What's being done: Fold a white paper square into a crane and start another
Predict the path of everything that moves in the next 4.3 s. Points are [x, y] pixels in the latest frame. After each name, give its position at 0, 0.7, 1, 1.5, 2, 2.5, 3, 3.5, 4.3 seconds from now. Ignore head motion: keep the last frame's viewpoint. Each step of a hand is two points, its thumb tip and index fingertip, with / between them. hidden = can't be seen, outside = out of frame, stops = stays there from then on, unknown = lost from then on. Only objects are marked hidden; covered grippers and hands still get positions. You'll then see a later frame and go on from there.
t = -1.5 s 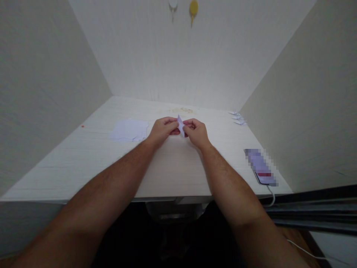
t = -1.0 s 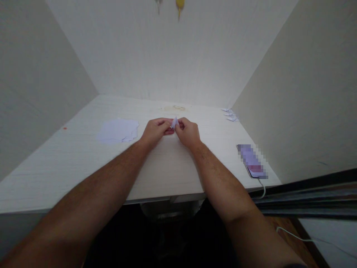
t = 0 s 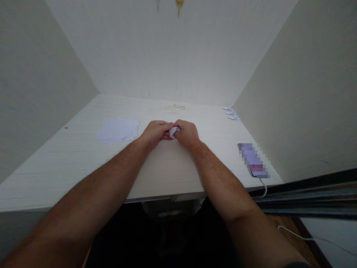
folded white paper: [173, 132] [174, 129] [168, 121] [170, 121] [170, 124] [171, 126] [171, 127] [171, 130] [170, 125]
left hand: [176, 123]/[174, 128] [174, 124]/[171, 123] [166, 116]/[162, 115] [169, 119]/[164, 114] [174, 126]/[169, 119] [174, 125]/[171, 118] [173, 123]/[171, 119] [175, 124]/[172, 123] [174, 125]/[170, 119]
right hand: [174, 129]/[173, 129] [178, 122]/[175, 120] [174, 119]/[179, 120] [174, 121]/[176, 122] stops

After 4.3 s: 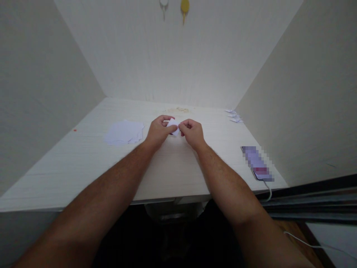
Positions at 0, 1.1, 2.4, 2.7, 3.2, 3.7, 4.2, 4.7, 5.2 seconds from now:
folded white paper: [174, 127] [176, 123] [178, 130] [178, 136] [173, 127] [174, 127] [175, 130] [175, 133] [174, 129]
left hand: [178, 127]/[174, 122] [174, 121]/[173, 125] [176, 126]/[173, 126] [180, 135]/[177, 129] [176, 130]/[173, 125] [177, 129]/[173, 121] [178, 132]/[176, 124] [177, 134]/[176, 126] [177, 131]/[174, 124]
right hand: [179, 124]/[180, 127] [179, 122]/[182, 126] [180, 125]/[182, 128] [178, 130]/[180, 132] [172, 132]/[177, 134] [177, 126]/[180, 129] [178, 124]/[180, 128] [178, 126]/[179, 127] [175, 126]/[178, 130]

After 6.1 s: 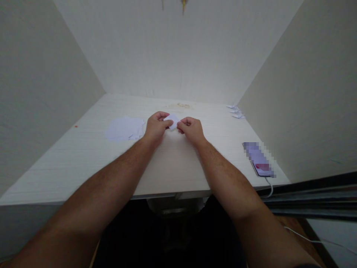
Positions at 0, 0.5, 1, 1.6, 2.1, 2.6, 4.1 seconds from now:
folded white paper: [172, 122] [176, 127] [170, 122] [171, 123] [172, 125] [172, 126] [179, 126]
left hand: [175, 124]/[170, 117] [178, 126]/[175, 121] [173, 120]/[168, 116] [172, 119]/[172, 116] [175, 121]/[175, 119] [176, 123]/[174, 120] [176, 135]/[173, 135]
right hand: [177, 123]/[179, 125] [177, 123]/[179, 127] [176, 122]/[178, 125] [174, 122]/[176, 125] [176, 128]/[176, 118] [176, 131]/[176, 128] [183, 127]/[184, 125]

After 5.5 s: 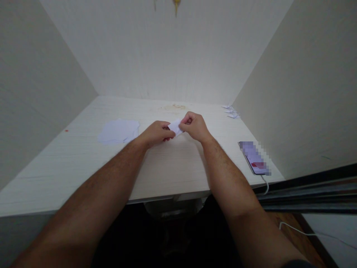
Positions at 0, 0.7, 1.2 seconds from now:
left hand: [174, 136]/[173, 135] [172, 128]/[171, 129] [172, 126]/[171, 128]
right hand: [179, 126]/[184, 124] [173, 129]/[177, 125] [172, 128]/[174, 122]

